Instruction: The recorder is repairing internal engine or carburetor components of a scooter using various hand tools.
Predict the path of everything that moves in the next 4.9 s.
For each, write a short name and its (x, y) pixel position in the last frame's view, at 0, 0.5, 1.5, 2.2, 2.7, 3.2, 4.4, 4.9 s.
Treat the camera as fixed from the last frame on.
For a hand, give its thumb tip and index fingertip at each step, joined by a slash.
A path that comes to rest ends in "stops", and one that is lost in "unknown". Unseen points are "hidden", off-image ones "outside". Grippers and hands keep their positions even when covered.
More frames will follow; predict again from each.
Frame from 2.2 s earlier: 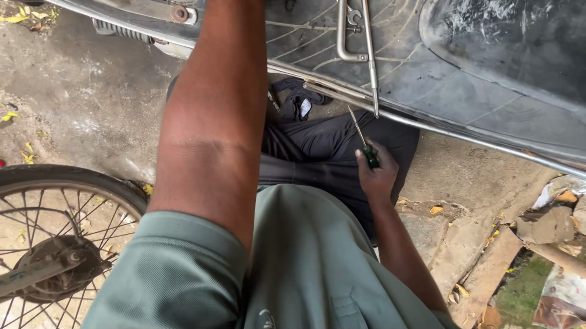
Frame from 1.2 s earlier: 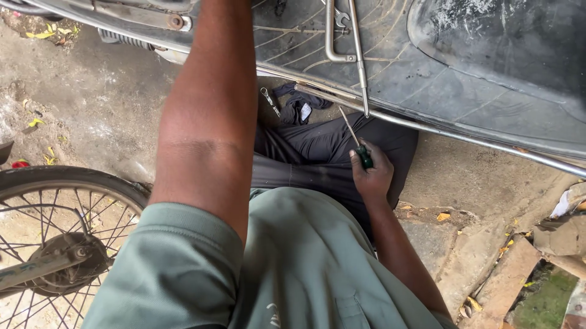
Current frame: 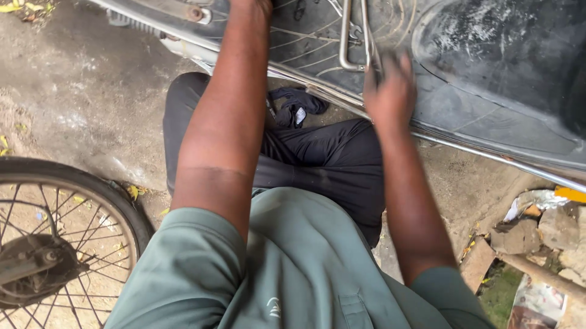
green-handled screwdriver: (375, 57) (368, 32) outside outside outside hidden hidden hidden
right hand: (367, 71)/(378, 58) (365, 51)/(374, 40) outside outside outside outside outside outside

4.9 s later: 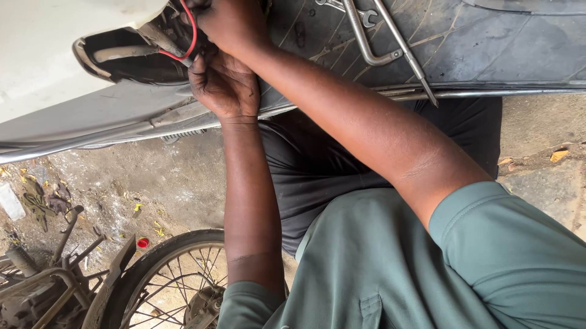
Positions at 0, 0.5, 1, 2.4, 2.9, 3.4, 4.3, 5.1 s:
green-handled screwdriver: hidden (255, 40) (235, 40) (215, 4) hidden hidden outside (223, 17)
left hand: (199, 59)/(202, 32) (186, 55)/(193, 12) (186, 57)/(193, 19) (192, 52)/(195, 16) (197, 50)/(200, 13) (199, 48)/(203, 15) (197, 50)/(204, 13) (204, 58)/(208, 22)
right hand: (193, 7)/(190, 6) outside/(229, 2) (249, 41)/(245, 27) outside unknown

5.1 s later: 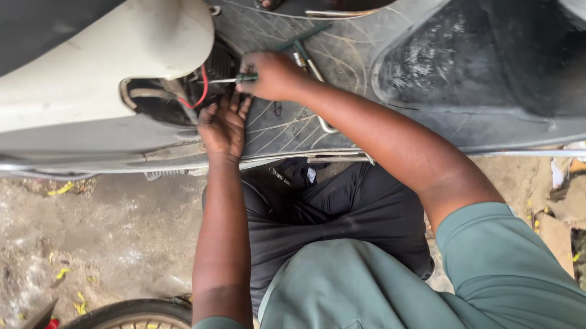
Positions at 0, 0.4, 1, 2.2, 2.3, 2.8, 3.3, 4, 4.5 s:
green-handled screwdriver: (238, 80) (231, 82) (256, 105) (249, 97) (249, 100) (252, 97) (252, 98) (254, 98) (250, 96)
left hand: (214, 105)/(223, 82) (214, 107)/(222, 84) (212, 109)/(215, 96) (232, 121)/(214, 109) (228, 111)/(229, 111) (236, 116)/(222, 93) (232, 116)/(214, 90) stops
right hand: (239, 86)/(250, 79) (235, 85)/(245, 80) (260, 111)/(263, 101) (253, 107)/(260, 91) (253, 109)/(259, 93) (256, 104)/(260, 90) (255, 106)/(266, 95) (258, 110)/(265, 92) (255, 106)/(259, 89)

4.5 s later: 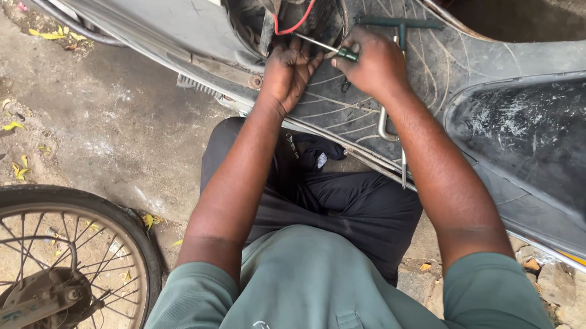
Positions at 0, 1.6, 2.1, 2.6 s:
green-handled screwdriver: (337, 51) (340, 77) (332, 76) (330, 77)
right hand: (334, 65)/(350, 51) (337, 82)/(350, 71) (328, 83)/(338, 71) (325, 86)/(332, 75)

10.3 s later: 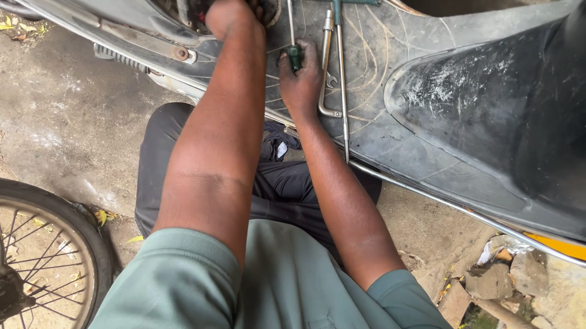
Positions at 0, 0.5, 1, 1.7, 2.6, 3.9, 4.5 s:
green-handled screwdriver: (294, 45) (276, 45) (275, 32) (280, 32) (277, 25) (277, 34) (276, 49)
left hand: outside (198, 13)/outside (199, 14)/outside (209, 13)/outside (202, 12)/outside outside (159, 20)/(172, 21)
right hand: (284, 56)/(295, 42) (284, 61)/(287, 38) (296, 32)/(302, 33) (301, 29)/(307, 33) (295, 28)/(313, 19) (291, 27)/(303, 31) (291, 45)/(298, 43)

